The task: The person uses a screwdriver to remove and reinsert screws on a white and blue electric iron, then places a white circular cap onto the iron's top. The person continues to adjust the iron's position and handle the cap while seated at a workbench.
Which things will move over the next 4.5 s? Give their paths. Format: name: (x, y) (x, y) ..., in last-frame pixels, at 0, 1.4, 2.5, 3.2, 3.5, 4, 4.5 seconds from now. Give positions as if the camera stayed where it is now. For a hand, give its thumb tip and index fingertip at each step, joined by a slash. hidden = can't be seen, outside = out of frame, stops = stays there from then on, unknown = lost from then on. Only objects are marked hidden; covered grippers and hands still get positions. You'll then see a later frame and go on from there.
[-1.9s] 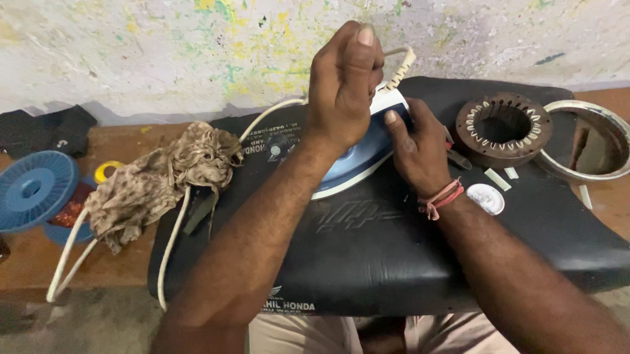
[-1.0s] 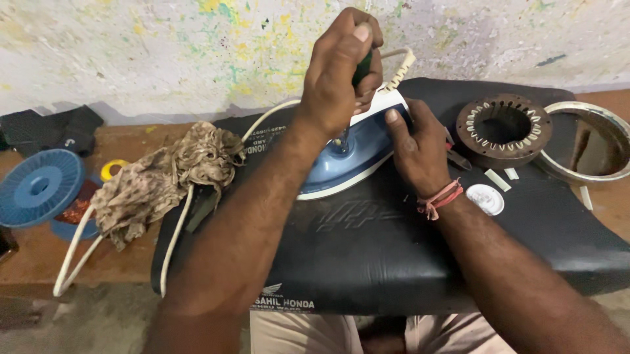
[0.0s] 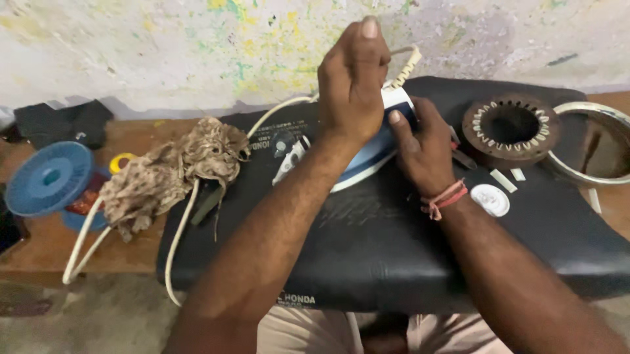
white and blue electric iron: (360, 149) (352, 148) (348, 143) (342, 149) (349, 148) (316, 138) (309, 129)
green-handled screwdriver: hidden (364, 72) (395, 221) (378, 212) stops
left hand: (368, 31)/(378, 68) (366, 25)/(384, 31) (375, 260)/(406, 252) (339, 139)/(326, 108) (365, 116)/(357, 84) (320, 87)/(278, 69) (321, 179)/(307, 163)
right hand: (394, 113)/(398, 99) (395, 113)/(402, 102) (421, 100)/(421, 98) (389, 112)/(416, 106) (388, 118)/(404, 96) (365, 153)/(363, 124) (362, 163)/(357, 145)

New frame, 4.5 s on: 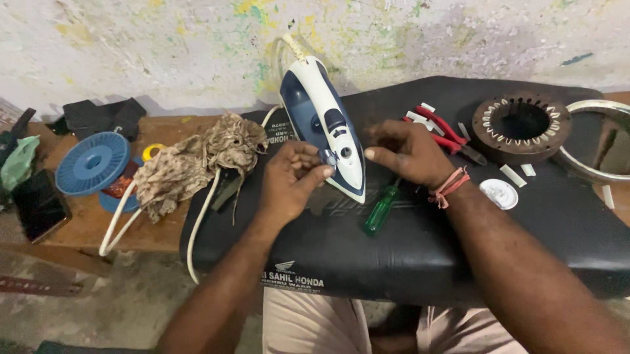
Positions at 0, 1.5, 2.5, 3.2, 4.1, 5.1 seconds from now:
left hand: (329, 170)/(317, 155) (321, 162)/(320, 162) (290, 117)/(298, 129) (303, 116)/(302, 135) stops
right hand: (369, 156)/(364, 140) (368, 154)/(372, 147) (388, 125)/(393, 114) (485, 149)/(489, 132) (454, 175)/(460, 166) (362, 158)/(353, 151)

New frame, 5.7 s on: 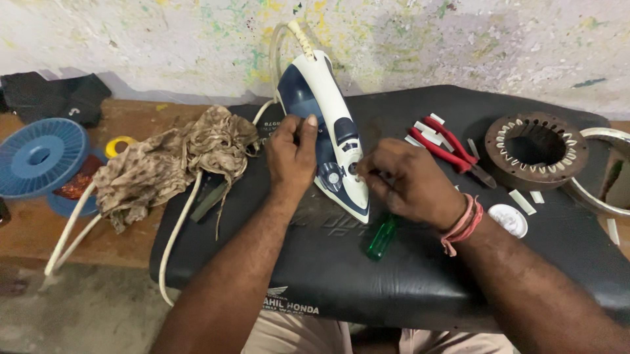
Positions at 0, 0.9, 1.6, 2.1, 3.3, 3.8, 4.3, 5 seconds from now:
right hand: (369, 181)/(366, 173) (354, 184)/(366, 176) (354, 182)/(371, 176) (360, 183)/(368, 177) (364, 184)/(367, 180) (362, 189)/(373, 176) (351, 182)/(372, 182) (358, 192)/(369, 176)

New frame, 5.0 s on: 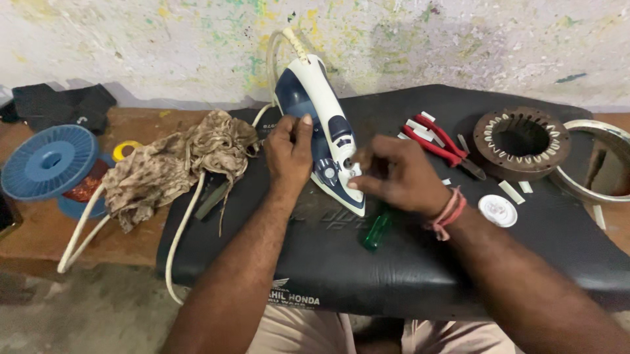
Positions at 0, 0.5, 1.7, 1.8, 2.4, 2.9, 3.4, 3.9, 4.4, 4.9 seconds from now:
green-handled screwdriver: (377, 229) (377, 229) (377, 229) (377, 229) (413, 161) (360, 96) (365, 96) (367, 100) (362, 102) (357, 95)
left hand: (307, 117)/(302, 137) (308, 117)/(303, 136) (309, 117)/(302, 136) (309, 118)/(304, 133) (300, 122)/(296, 131) (356, 164)/(342, 156) (359, 162)/(349, 153) (362, 164)/(349, 158) (362, 166)/(350, 160) (360, 161)/(343, 163)
right hand: (354, 186)/(364, 170) (356, 179)/(366, 175) (368, 186)/(372, 172) (397, 172)/(396, 165) (408, 166)/(410, 148) (352, 142)/(344, 110) (353, 141)/(360, 118) (354, 142)/(354, 116) (354, 146)/(353, 120) (342, 139)/(357, 99)

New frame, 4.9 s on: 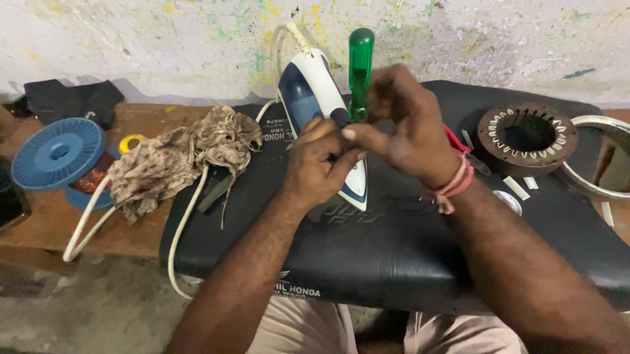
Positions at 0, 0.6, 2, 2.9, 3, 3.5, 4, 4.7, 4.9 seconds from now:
green-handled screwdriver: (359, 83) (353, 89) (358, 88) (358, 93) (356, 92) (357, 93) (357, 98) (357, 100) (349, 86)
right hand: (345, 129)/(360, 89) (351, 102)/(343, 31) (323, 119)/(341, 34) (335, 125)/(332, 55) (330, 120)/(328, 47) (347, 106)/(335, 53) (357, 106)/(333, 50) (347, 102)/(328, 57) (335, 110)/(330, 45)

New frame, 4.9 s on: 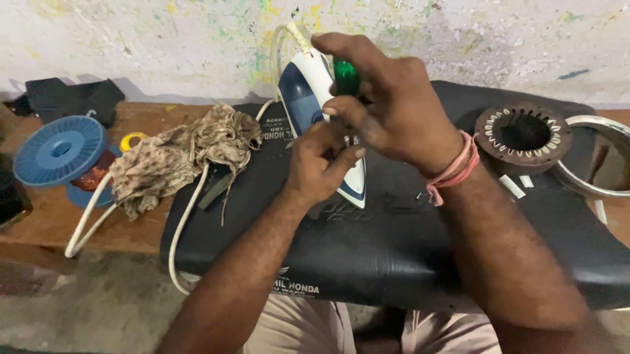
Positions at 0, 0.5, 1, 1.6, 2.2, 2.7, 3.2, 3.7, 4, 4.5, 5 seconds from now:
white and blue electric iron: (314, 110) (315, 112) (314, 111) (313, 109) (312, 112) (327, 122) (333, 124) (328, 124) (337, 130) (341, 139) (351, 147)
green-handled screwdriver: (346, 85) (353, 94) (350, 87) (350, 90) (337, 87) (486, 178) (396, 184) (397, 190) (401, 190) (420, 198) (463, 199)
left hand: (362, 148)/(341, 151) (361, 147)/(347, 149) (357, 146)/(351, 145) (356, 146)/(351, 144) (347, 146)/(340, 146) (315, 116)/(303, 113) (332, 98)/(305, 87) (343, 92)/(335, 92) (337, 103)/(334, 106) (341, 124)/(339, 107) (374, 128)/(369, 73)
right hand: (333, 109)/(327, 44) (357, 98)/(327, 52) (340, 101)/(333, 49) (345, 95)/(330, 55) (326, 103)/(324, 51) (463, 163)/(485, 159) (398, 221)/(400, 213) (396, 213)/(407, 201) (401, 214)/(408, 198) (419, 208)/(430, 198) (470, 194)/(503, 176)

